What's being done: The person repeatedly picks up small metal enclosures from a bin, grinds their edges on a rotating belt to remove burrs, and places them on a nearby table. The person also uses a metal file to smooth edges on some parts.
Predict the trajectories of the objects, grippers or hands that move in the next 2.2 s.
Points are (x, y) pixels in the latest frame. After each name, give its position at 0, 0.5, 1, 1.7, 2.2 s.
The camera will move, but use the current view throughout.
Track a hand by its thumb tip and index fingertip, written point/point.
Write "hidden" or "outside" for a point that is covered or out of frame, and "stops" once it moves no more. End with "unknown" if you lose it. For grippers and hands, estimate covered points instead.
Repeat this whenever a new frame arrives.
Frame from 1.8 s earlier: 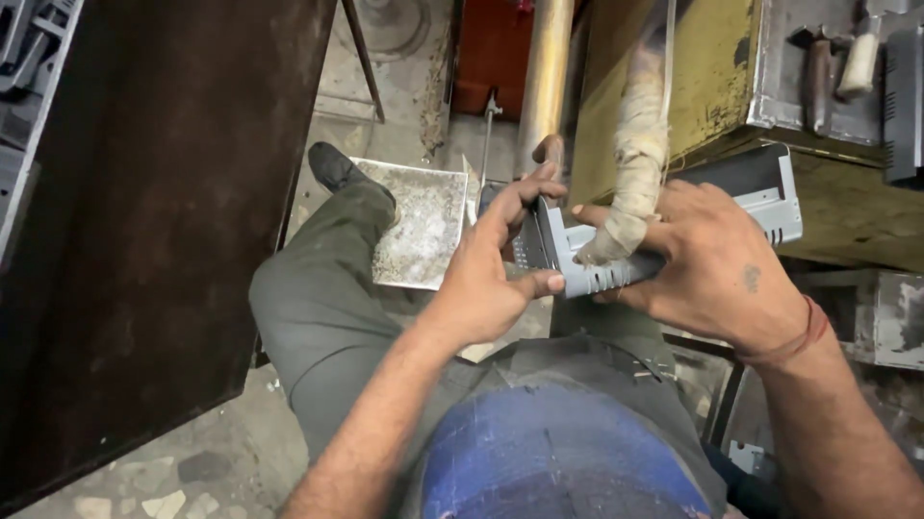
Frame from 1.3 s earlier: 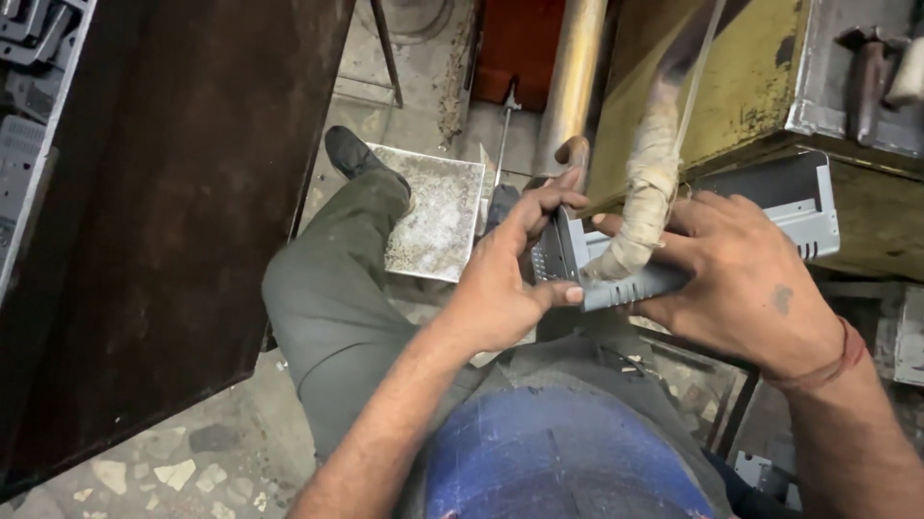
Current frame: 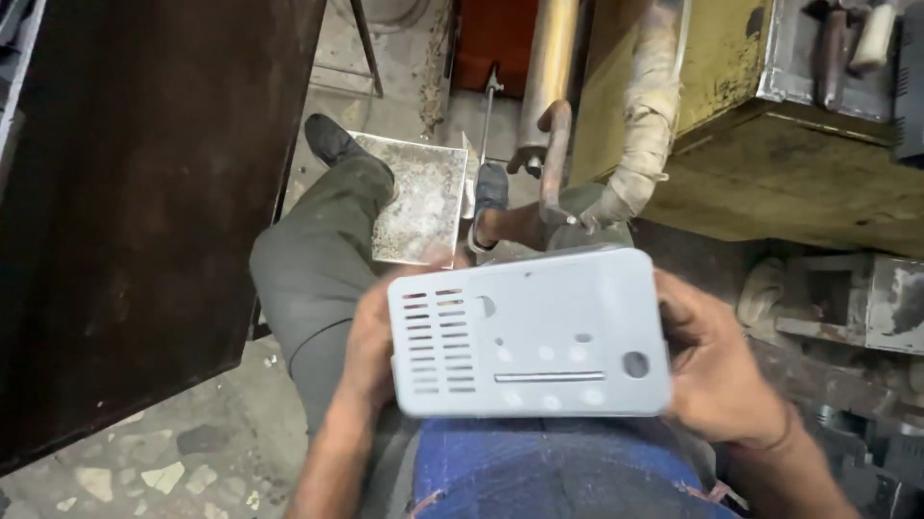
grey vented metal enclosure: (528, 334) (475, 298) (475, 239) (480, 133) (468, 131)
left hand: (410, 291)/(438, 244) (513, 296)/(489, 301) (535, 262)/(507, 251) (553, 155)/(515, 143) (544, 159)/(508, 147)
right hand: (609, 398)/(614, 332) (590, 367)/(619, 243) (562, 341)/(588, 261) (584, 246)/(596, 190) (599, 219)/(595, 185)

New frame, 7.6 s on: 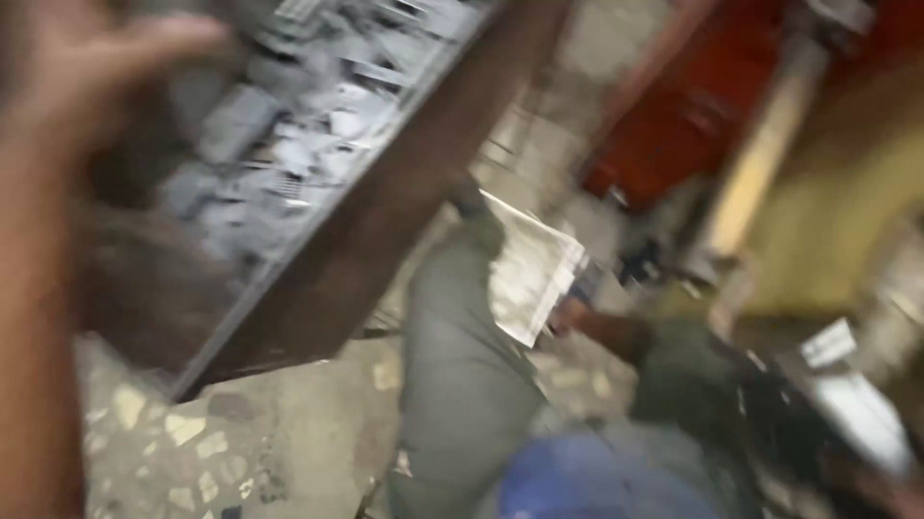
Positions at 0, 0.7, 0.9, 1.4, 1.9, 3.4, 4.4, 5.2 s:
grey vented metal enclosure: hidden (776, 319) (803, 333) (810, 367) (814, 362) (850, 306) (870, 316) (833, 298)
grey slotted metal end plate: hidden (545, 348) (634, 369) (666, 370) (682, 365) (726, 306) hidden hidden
left hand: (294, 102)/(237, 15) (552, 328)/(583, 294) (609, 318)/(617, 313) (669, 321)/(645, 317) (722, 396)/(646, 299) (758, 370)/(694, 257) (708, 362)/(753, 342) (677, 336)/(712, 315)

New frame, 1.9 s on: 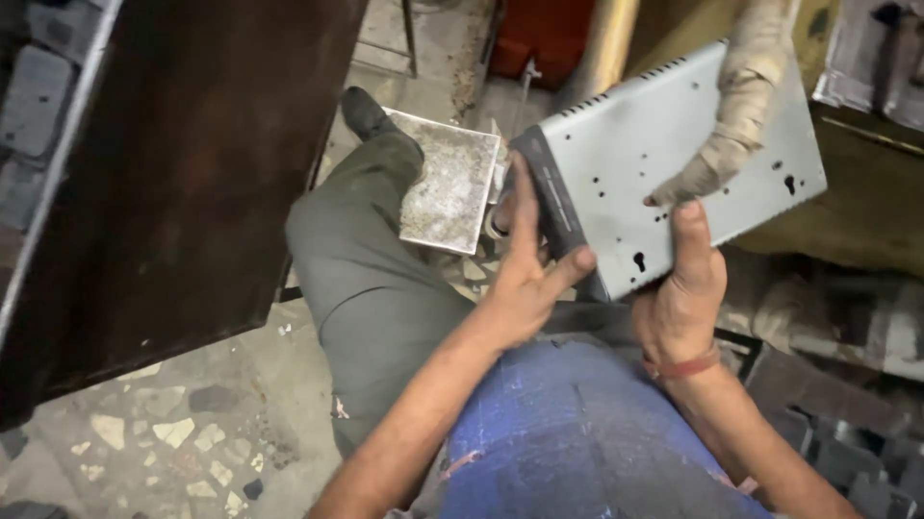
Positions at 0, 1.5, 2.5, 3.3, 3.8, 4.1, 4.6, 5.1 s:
grey vented metal enclosure: (676, 170) (705, 98) (726, 104) (686, 94) (651, 85) (646, 89) (632, 171) (732, 194)
grey slotted metal end plate: (552, 213) (581, 137) hidden hidden hidden (580, 207) (575, 181) (598, 189)
left hand: (587, 232)/(509, 155) (621, 195)/(542, 91) (577, 203)/(611, 166) (539, 184)/(565, 149) (503, 168)/(511, 130) (527, 156)/(527, 102) (605, 177)/(564, 92) (626, 233)/(628, 139)
right hand: (697, 200)/(670, 206) (718, 152)/(696, 135) (804, 94)/(773, 96) (757, 109)/(735, 117) (694, 141)/(688, 128) (685, 147)/(677, 136) (612, 220)/(666, 162) (647, 270)/(653, 166)

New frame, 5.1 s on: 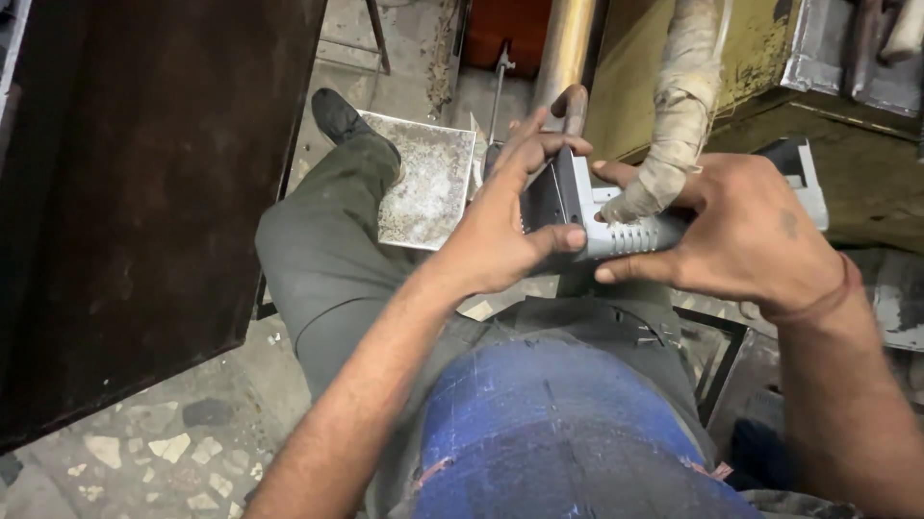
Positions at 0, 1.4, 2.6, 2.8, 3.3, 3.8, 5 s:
grey vented metal enclosure: (690, 202) (682, 157) (506, 317) (515, 288) (499, 207) (501, 149) (476, 186)
grey slotted metal end plate: (556, 202) (556, 187) (599, 320) (442, 223) (429, 106) hidden (409, 86)
left hand: (587, 246)/(583, 148) (548, 222)/(572, 121) (471, 314)/(474, 321) (541, 282)/(522, 290) (566, 217)/(528, 217) (561, 149)/(531, 138) (549, 194)/(515, 192)
right hand: (610, 283)/(610, 175) (615, 247)/(592, 158) (687, 329)/(677, 272) (652, 323)/(684, 234) (585, 300)/(620, 232) (589, 233)/(619, 173) (609, 226)/(613, 190)

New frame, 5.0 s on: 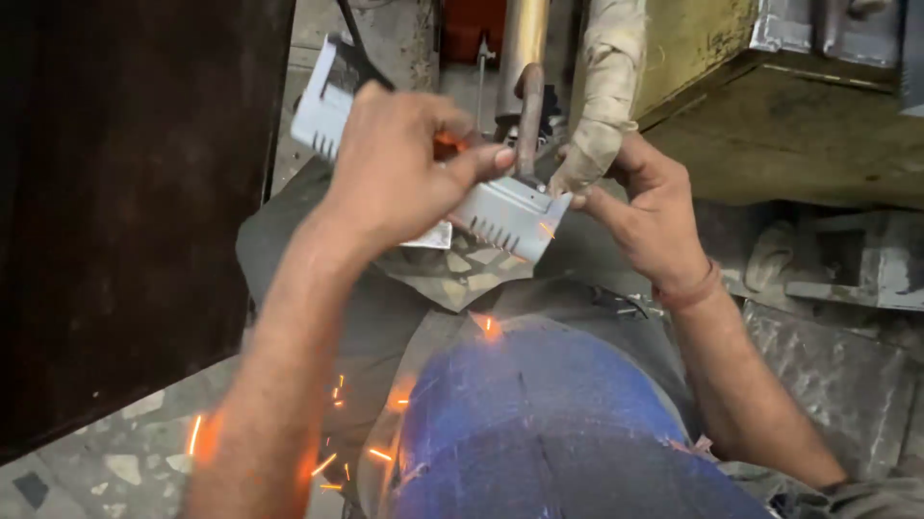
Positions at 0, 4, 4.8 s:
left hand: (503, 166)/(471, 168) (120, 208)/(122, 208) outside

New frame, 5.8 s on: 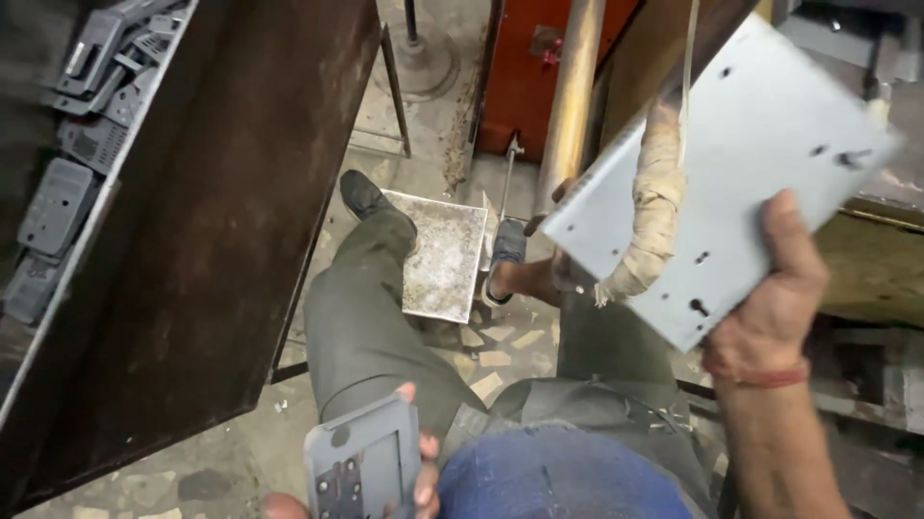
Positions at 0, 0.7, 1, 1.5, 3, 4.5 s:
grey vented metal enclosure: (722, 180) (610, 233) (617, 233) (626, 248) (647, 195) (674, 201)
grey slotted metal end plate: (365, 469) (466, 319) (522, 329) (519, 302) (536, 223) hidden
left hand: (299, 492)/(403, 383) (400, 276)/(449, 275) (457, 293)/(470, 281) (467, 262)/(499, 246) (584, 277)/(500, 164) (540, 295)/(567, 246)
right hand: (781, 209)/(770, 175) (641, 281)/(630, 269) (647, 281)/(630, 276) (649, 286)/(628, 288) (666, 243)/(657, 221) (738, 181)/(719, 177)

